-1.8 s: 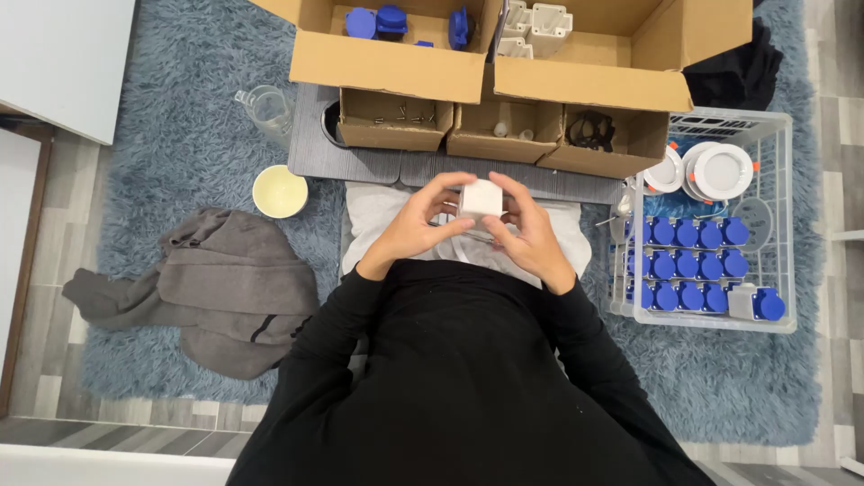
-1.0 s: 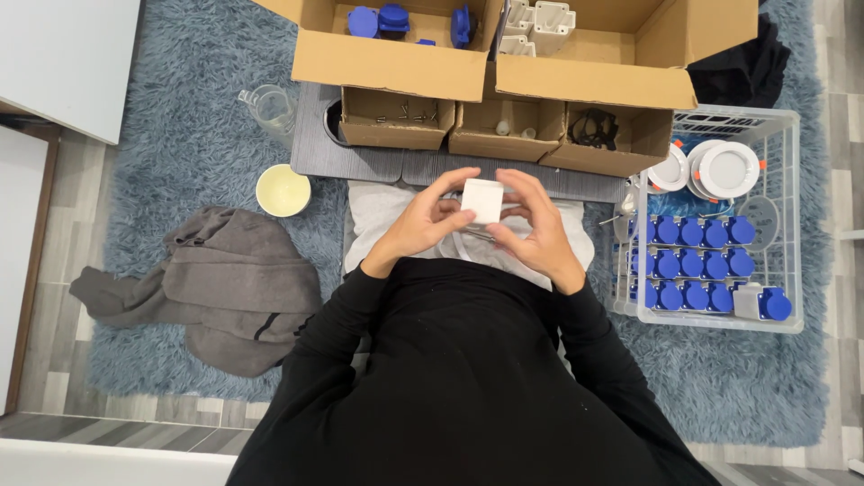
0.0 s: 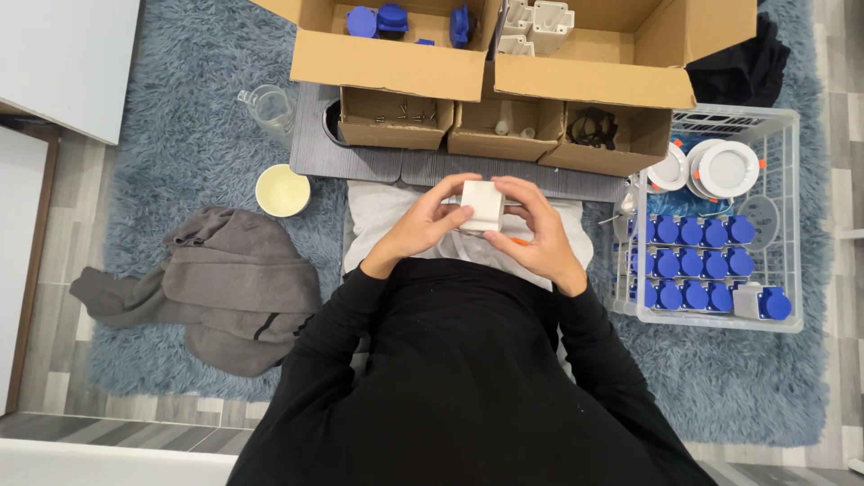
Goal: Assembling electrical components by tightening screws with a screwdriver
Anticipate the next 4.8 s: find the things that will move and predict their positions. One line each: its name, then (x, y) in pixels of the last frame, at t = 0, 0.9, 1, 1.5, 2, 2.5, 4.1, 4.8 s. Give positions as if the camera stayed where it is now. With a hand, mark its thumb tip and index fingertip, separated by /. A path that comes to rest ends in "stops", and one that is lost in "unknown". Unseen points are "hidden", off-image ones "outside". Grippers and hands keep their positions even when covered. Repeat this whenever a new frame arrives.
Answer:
white plastic socket housing: (482, 205) (483, 204) (483, 205) (477, 206) (485, 204) (485, 198) hidden (549, 46)
left hand: (470, 208)/(479, 175) (469, 206)/(479, 175) (471, 209)/(479, 175) (466, 202)/(479, 180) (474, 213)/(480, 175) (474, 211)/(479, 177) (487, 244)/(494, 230) (484, 242)/(490, 228)

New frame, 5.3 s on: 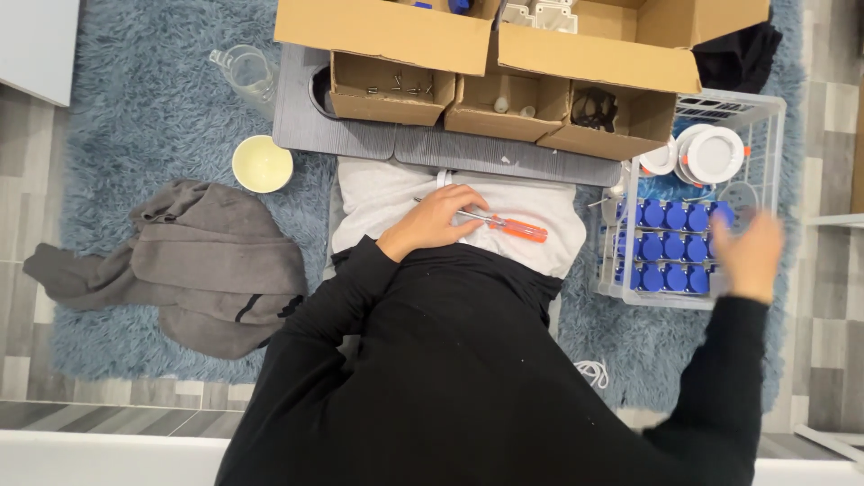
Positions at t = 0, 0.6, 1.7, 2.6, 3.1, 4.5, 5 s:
white socket with blue cap: hidden hidden (497, 194) (466, 164) (464, 163) (469, 162) (471, 165)
left hand: (476, 225)/(483, 210) (475, 223)/(481, 208) (494, 219)/(497, 171) (461, 159)/(469, 146) (478, 157)/(461, 143) (479, 159)/(458, 150) (471, 151)/(479, 135)
right hand: (718, 216)/(748, 212) (706, 267)/(747, 262) (491, 213)/(502, 171) (508, 179)/(512, 156) (444, 179)/(466, 132) (445, 179)/(467, 138) (444, 180)/(467, 142)

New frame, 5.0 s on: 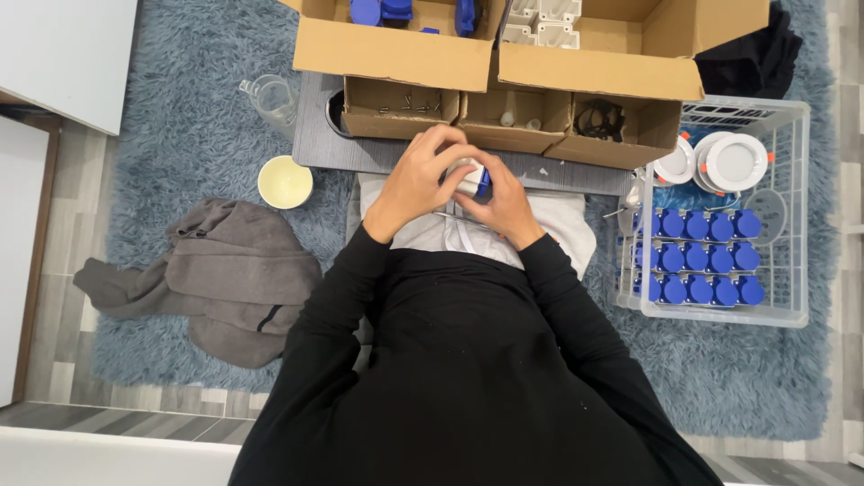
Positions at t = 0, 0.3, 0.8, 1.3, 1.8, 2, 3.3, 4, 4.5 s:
orange-handled screwdriver: (506, 236) (506, 236) (507, 234) (508, 232) (573, 215) (567, 210) stops
left hand: (473, 165)/(480, 150) (516, 129)/(507, 129) (479, 193)/(481, 170) (487, 189)/(487, 163) (481, 190)/(483, 161) (482, 190)/(484, 160) (489, 188)/(487, 160) (489, 188)/(488, 159) (481, 190)/(487, 158)
right hand: (451, 194)/(472, 157) (454, 196)/(472, 159) (465, 197)/(483, 155) (517, 248)/(518, 230) (611, 229)/(616, 216) (606, 223)/(611, 212) (617, 207)/(599, 206) (605, 212)/(599, 205) (603, 211)/(602, 202)

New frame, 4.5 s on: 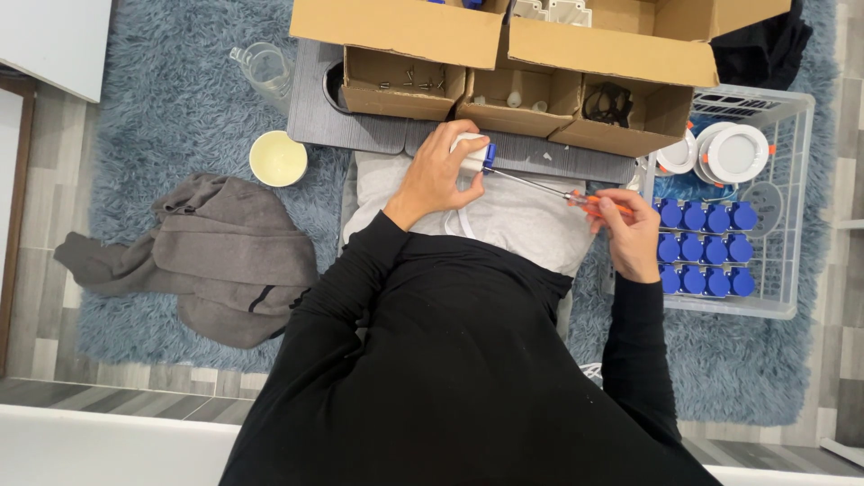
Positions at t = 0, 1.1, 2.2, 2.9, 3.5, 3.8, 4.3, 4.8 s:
left hand: (480, 174)/(487, 140) (478, 174)/(485, 140) (481, 172)/(486, 140) (481, 172)/(487, 138) (482, 172)/(485, 139) (482, 172)/(485, 139) (488, 168)/(488, 135) (476, 136)/(481, 132)
right hand: (602, 199)/(601, 190) (600, 202)/(604, 189) (610, 196)/(601, 184) (608, 198)/(609, 185) (605, 205)/(613, 185) (613, 194)/(601, 188) (612, 208)/(614, 198) (622, 208)/(622, 197)

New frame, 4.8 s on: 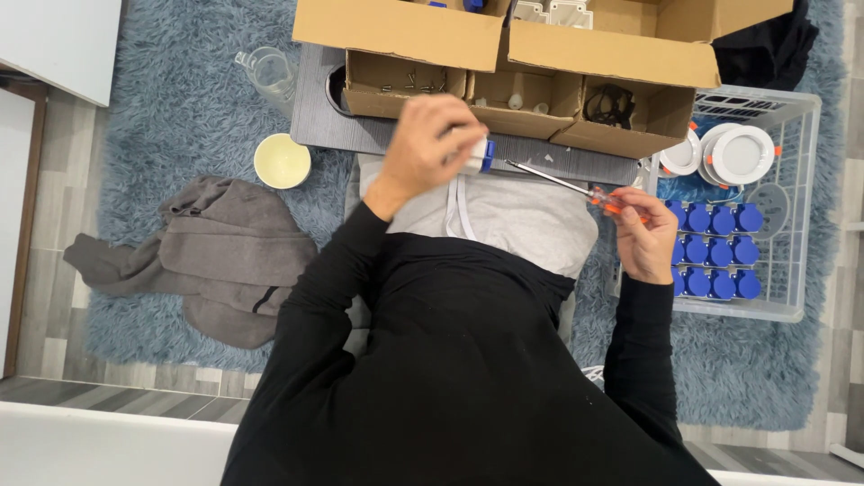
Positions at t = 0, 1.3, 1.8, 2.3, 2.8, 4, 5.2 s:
orange-handled screwdriver: (581, 190) (572, 188) (562, 188) stops
left hand: (477, 136)/(482, 132) (465, 177)/(485, 154) (487, 171)/(482, 159) (486, 167)/(480, 162) (488, 168)/(480, 162) (486, 159)/(479, 160) (486, 158)/(479, 158)
right hand: (626, 208)/(626, 197) (632, 194)/(624, 187) (620, 194)/(612, 186) (614, 197)/(610, 188) (617, 196)/(610, 189) (598, 197)/(596, 189) (592, 200)/(592, 191)

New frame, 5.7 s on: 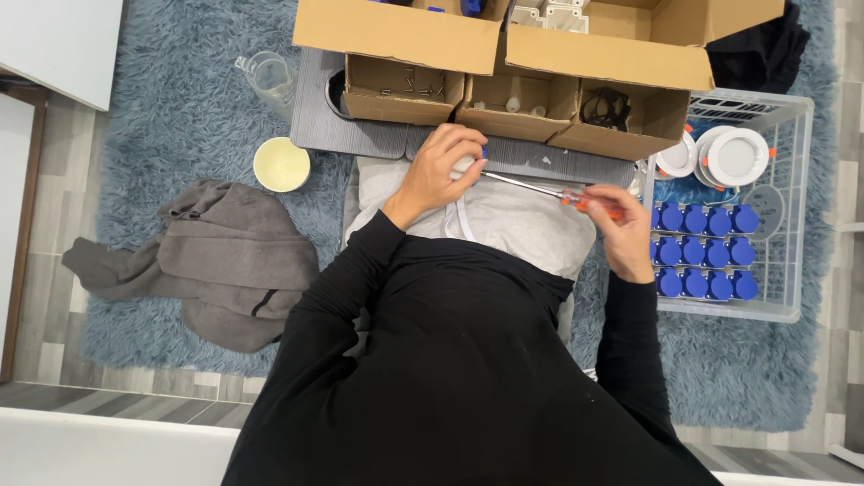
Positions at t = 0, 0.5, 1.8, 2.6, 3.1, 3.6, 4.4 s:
left hand: (485, 160)/(479, 160) (486, 161)/(479, 161) (486, 161)/(479, 161) (485, 163)/(478, 160) (477, 175)/(480, 160) (475, 176)/(481, 157) (482, 163)/(489, 159)
right hand: (593, 200)/(591, 191) (594, 198)/(589, 190) (597, 198)/(591, 191) (594, 204)/(596, 193) (598, 201)/(597, 190) (601, 199)/(593, 193) (614, 204)/(609, 196)

